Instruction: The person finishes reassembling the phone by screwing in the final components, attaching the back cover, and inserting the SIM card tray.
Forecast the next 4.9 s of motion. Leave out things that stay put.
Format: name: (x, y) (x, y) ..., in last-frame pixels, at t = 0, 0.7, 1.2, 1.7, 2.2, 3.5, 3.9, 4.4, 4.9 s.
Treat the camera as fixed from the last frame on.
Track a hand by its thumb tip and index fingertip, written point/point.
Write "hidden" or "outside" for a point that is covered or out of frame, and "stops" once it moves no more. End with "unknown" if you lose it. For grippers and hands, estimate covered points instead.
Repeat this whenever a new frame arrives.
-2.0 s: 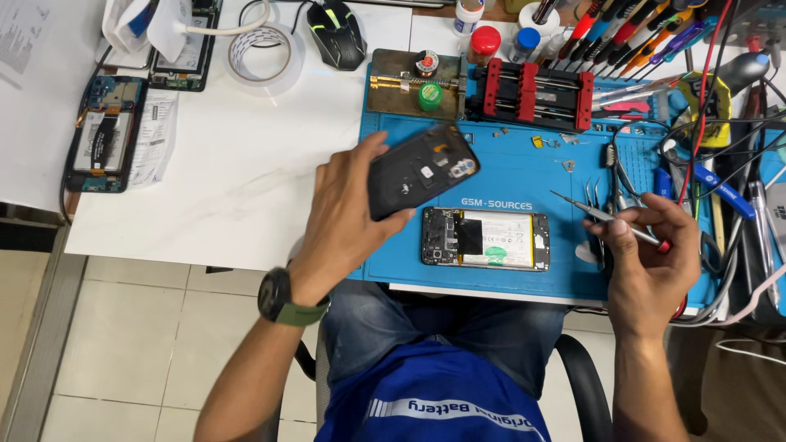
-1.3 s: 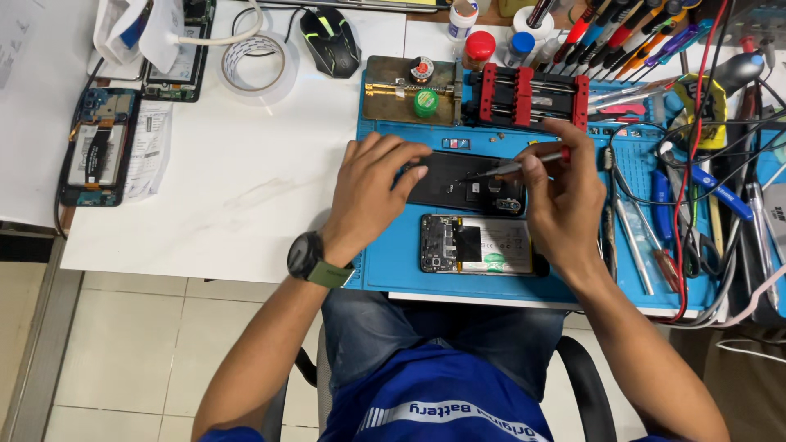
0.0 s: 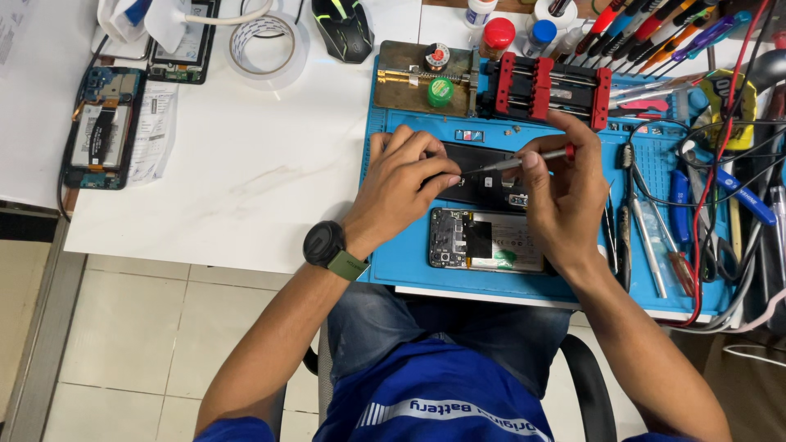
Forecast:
silver precision screwdriver with red cap: (518, 162) (520, 170) (521, 166) (517, 161) (520, 155) (599, 200) (596, 196) (588, 200) (574, 210)
left hand: (458, 175)/(453, 174) (466, 182)/(459, 181) (463, 180)/(454, 184) (462, 184)/(453, 190) (462, 181)/(456, 186) (467, 267)/(453, 213) stops
right hand: (533, 156)/(555, 115) (535, 159)/(552, 121) (536, 154)/(553, 118) (507, 172)/(523, 113) (514, 162)/(528, 116) (593, 195)/(626, 159) (575, 204)/(568, 167) (581, 215)/(550, 142) (579, 212)/(563, 128)

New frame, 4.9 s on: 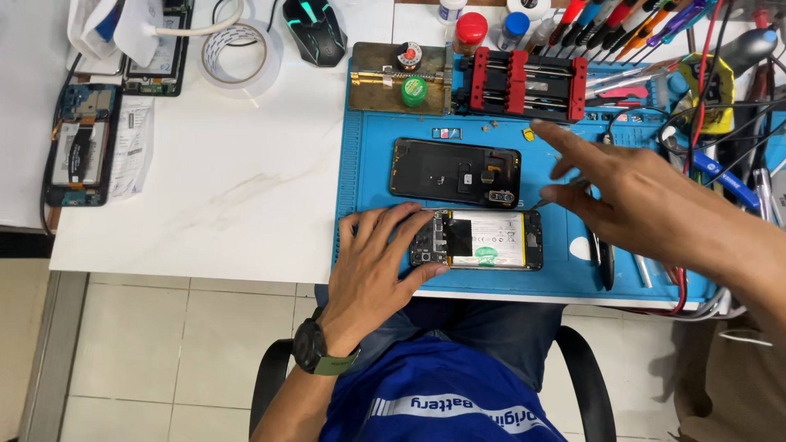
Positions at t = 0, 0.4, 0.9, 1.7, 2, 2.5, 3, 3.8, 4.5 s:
silver precision screwdriver with red cap: (548, 201) (553, 199) (549, 200) (608, 248) (602, 251) (592, 253) (491, 186) (477, 157) (394, 197)
left hand: (445, 268)/(430, 214) (445, 265)/(431, 214) (444, 265)/(429, 213) (423, 211)/(423, 188) (430, 179)/(432, 163) (419, 166)/(428, 174) (428, 160)/(421, 174) (416, 167)/(416, 164) (367, 209)/(371, 216)
right hand: (553, 204)/(533, 119) (551, 197)/(532, 149) (557, 203)/(514, 142) (604, 236)/(642, 219) (599, 240)/(632, 226) (594, 238)/(624, 225) (467, 182)/(485, 177) (466, 173)/(467, 170) (394, 199)/(393, 203)

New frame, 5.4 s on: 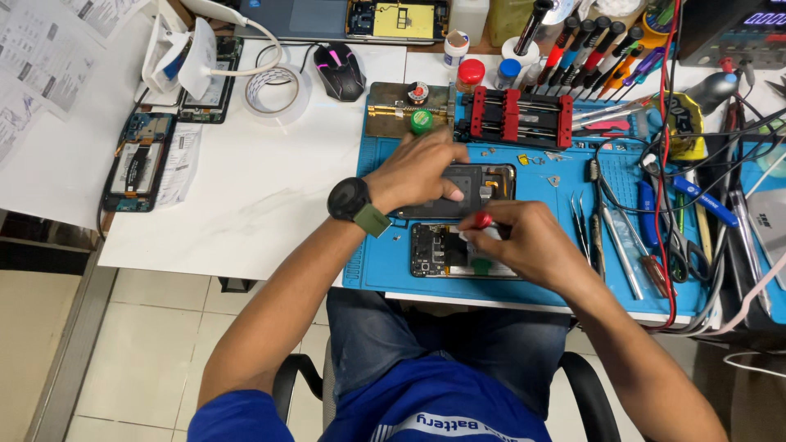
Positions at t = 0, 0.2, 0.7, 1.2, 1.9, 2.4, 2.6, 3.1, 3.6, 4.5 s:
black and blue phone back cover: (454, 192) (459, 148) (351, 118) (495, 169) (502, 189) (487, 171) (486, 172) (470, 174) (479, 180) (459, 174)
silver precision screwdriver with red cap: (484, 221) (452, 229) (421, 198) (478, 206) (576, 221) stops
left hand: (460, 198)/(467, 161) (460, 148)/(456, 129) (343, 121)/(313, 98) (483, 177)/(483, 153) (424, 196)/(442, 184) (418, 187)/(436, 185) (416, 186)/(435, 184) (411, 195)/(422, 190) (420, 204)/(428, 196) (406, 192)/(421, 196)
right hand: (469, 236)/(464, 230) (441, 234)/(436, 236) (415, 204)/(404, 197) (573, 207)/(559, 200) (552, 190)/(538, 179) (447, 211)/(440, 197) (445, 205)/(436, 202) (441, 226)/(438, 227) (440, 250)/(435, 234) (438, 230)/(437, 226)

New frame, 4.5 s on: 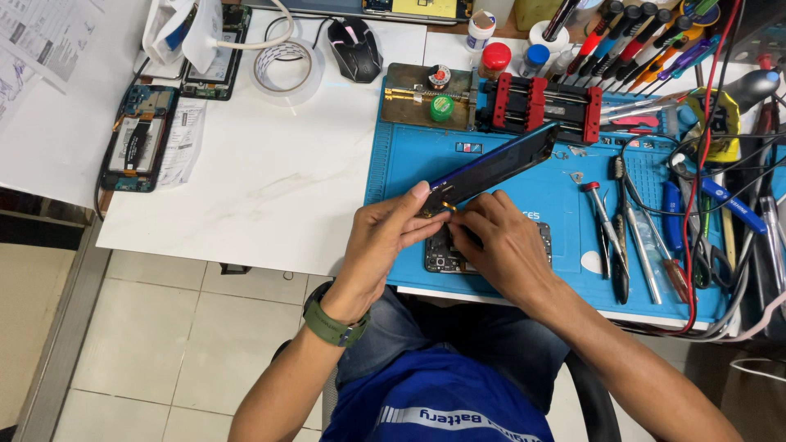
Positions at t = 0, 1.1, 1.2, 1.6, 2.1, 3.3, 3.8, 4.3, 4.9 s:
black and blue phone back cover: (488, 171) (500, 177) (499, 177) (498, 176) (495, 178) (497, 183) (497, 185) (496, 184) (510, 199)
left hand: (430, 188)/(443, 191) (434, 201)/(440, 195) (433, 199)/(439, 193) (433, 198)/(439, 191) (427, 202)/(437, 194) (430, 184)/(435, 172) (430, 186)/(435, 172) (428, 186)/(437, 172) (446, 208)/(448, 190)
right hand: (455, 226)/(454, 222) (459, 237)/(453, 230) (458, 235)/(454, 230) (457, 232)/(459, 234) (461, 241)/(456, 234) (424, 230)/(424, 239) (430, 236)/(425, 242) (451, 251)/(457, 248) (503, 246)/(515, 251)

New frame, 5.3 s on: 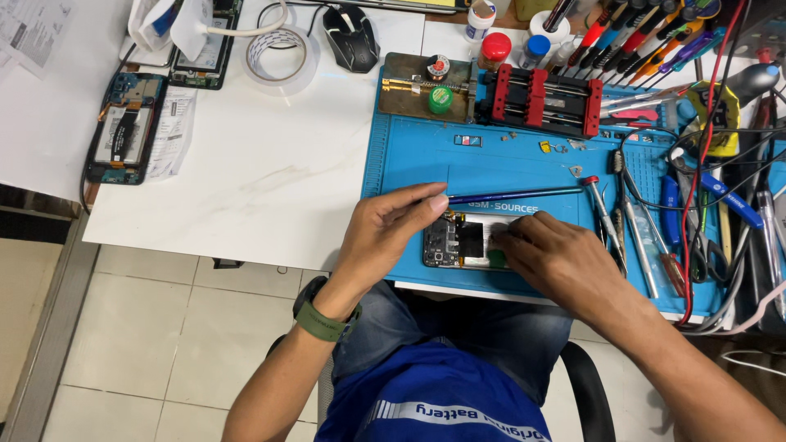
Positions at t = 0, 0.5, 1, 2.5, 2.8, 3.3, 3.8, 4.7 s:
black and blue phone back cover: (511, 195) (512, 192) (502, 182) (490, 167) stops
silver precision screwdriver with red cap: (604, 219) (604, 219) (604, 219) (604, 219) (604, 219) (604, 219) (596, 201) (461, 229)
left hand: (446, 203)/(447, 186) (448, 206)/(448, 189) (448, 198)/(442, 180) (436, 188)/(436, 181) (434, 189)/(435, 182) (434, 188)/(437, 181) (424, 185)/(432, 174) (430, 182)/(433, 170)
right hand: (506, 246)/(501, 244) (492, 237)/(496, 224) (478, 231)/(477, 224) (466, 219)/(470, 219) (460, 219)/(462, 207) (491, 228)/(468, 221) (587, 205)/(609, 192) (461, 224)/(497, 190)

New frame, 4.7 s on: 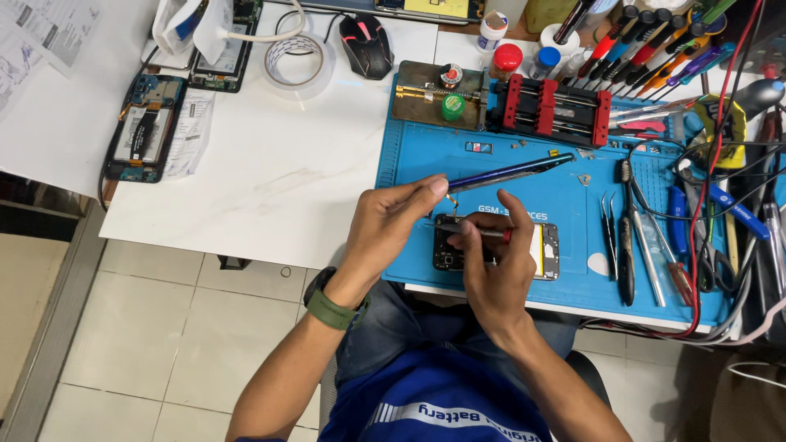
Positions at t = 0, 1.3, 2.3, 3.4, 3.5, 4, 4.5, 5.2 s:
silver precision screwdriver with red cap: (473, 230) (518, 221) (511, 222) (523, 226) (523, 225) (507, 226) stops
left hand: (444, 182)/(446, 172) (446, 187)/(449, 176) (447, 187)/(449, 174) (461, 184)/(462, 174) (461, 185)/(462, 175) (454, 182)/(455, 173) stops
right hand: (472, 226)/(509, 193) (520, 216)/(547, 187) (517, 219)/(539, 193) (526, 219)/(551, 202) (526, 219)/(551, 202) (505, 218)/(528, 203) stops

